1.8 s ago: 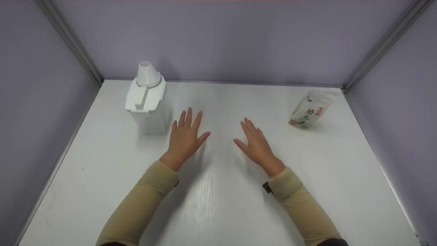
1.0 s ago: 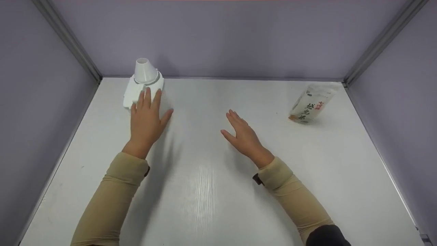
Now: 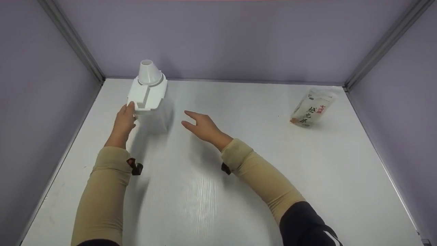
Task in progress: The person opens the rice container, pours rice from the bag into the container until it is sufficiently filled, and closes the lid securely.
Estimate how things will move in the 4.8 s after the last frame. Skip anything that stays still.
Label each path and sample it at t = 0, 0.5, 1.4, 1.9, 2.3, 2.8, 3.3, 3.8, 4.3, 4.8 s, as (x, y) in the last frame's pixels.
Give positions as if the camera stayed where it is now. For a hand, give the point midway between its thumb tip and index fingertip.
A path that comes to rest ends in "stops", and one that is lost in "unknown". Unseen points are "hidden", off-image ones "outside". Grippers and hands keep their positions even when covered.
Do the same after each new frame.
white rice container with cup-topped lid: (149, 98) (157, 101) (176, 104) (176, 105) (181, 107) (181, 107) (184, 108) (191, 109) (196, 109) (201, 110)
left hand: (129, 101) (141, 106) (162, 109) (163, 110) (166, 112) (165, 109) (168, 110) (175, 111) (181, 111) (185, 111)
right hand: (182, 116) (177, 111) (187, 102) (188, 102) (189, 100) (190, 100) (193, 101) (201, 102) (206, 103) unknown

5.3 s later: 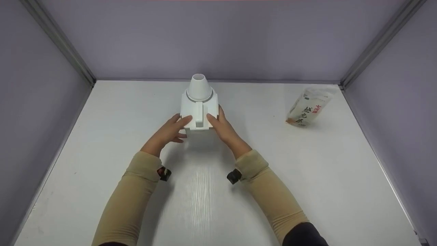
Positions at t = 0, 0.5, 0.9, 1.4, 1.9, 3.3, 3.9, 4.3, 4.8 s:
white rice container with cup-topped lid: (199, 113) (203, 113) (208, 113) (212, 113) (217, 113) (226, 115) (228, 116) stops
left hand: (186, 114) (190, 114) (195, 114) (200, 114) (205, 114) (213, 116) (215, 117) stops
right hand: (211, 106) (215, 107) (220, 107) (225, 107) (230, 108) (239, 110) (242, 112) unknown

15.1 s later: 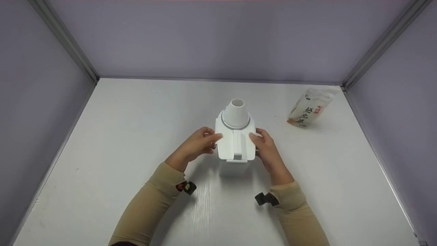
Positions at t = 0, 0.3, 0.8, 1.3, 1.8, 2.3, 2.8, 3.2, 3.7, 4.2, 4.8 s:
left hand: (217, 136) (217, 135) (217, 132) (216, 132) (217, 132) (217, 133) (217, 132) (217, 132) (217, 132) (217, 132) (217, 145)

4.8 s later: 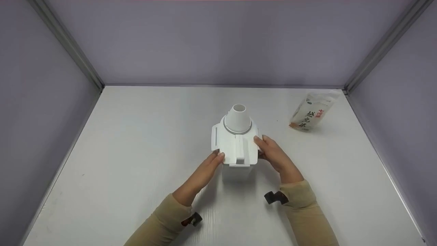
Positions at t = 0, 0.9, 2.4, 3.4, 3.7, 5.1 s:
left hand: (220, 150) (225, 153) (220, 148) (210, 139) (211, 138) (211, 136)
right hand: (251, 138) (249, 115) (260, 122) (263, 132) (263, 138) (266, 135)

